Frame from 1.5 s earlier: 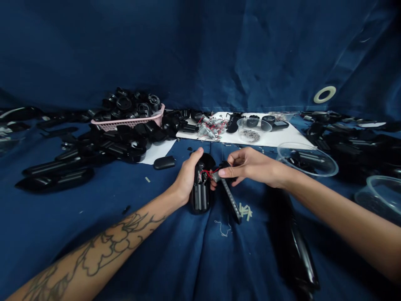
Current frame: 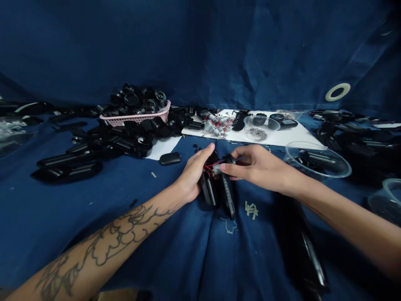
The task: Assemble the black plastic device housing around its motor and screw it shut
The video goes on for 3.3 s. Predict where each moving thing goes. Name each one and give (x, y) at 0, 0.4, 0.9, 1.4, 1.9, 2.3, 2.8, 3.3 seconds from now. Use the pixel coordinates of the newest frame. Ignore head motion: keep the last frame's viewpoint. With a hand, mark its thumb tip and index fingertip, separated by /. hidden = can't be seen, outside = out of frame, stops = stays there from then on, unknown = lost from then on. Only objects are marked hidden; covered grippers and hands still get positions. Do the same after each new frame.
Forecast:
black housing half with battery compartment: (209, 181) (213, 181) (213, 181) (213, 179) (199, 167) (208, 160) (205, 162) (213, 229)
black housing half with round head: (228, 186) (223, 181) (220, 180) (219, 176) (203, 162) (204, 165) (201, 168) (224, 212)
left hand: (215, 144)/(216, 155) (217, 142)/(220, 155) (215, 144)/(227, 148) (218, 145)/(218, 143) (196, 131)/(198, 129) (185, 126)/(202, 138) (181, 125)/(198, 142) unknown
right hand: (219, 168)/(231, 170) (215, 165)/(230, 164) (217, 171)/(227, 159) (214, 171)/(227, 156) (210, 175)/(206, 182) (220, 177)/(222, 173) (212, 188)/(217, 183) (240, 223)/(218, 231)

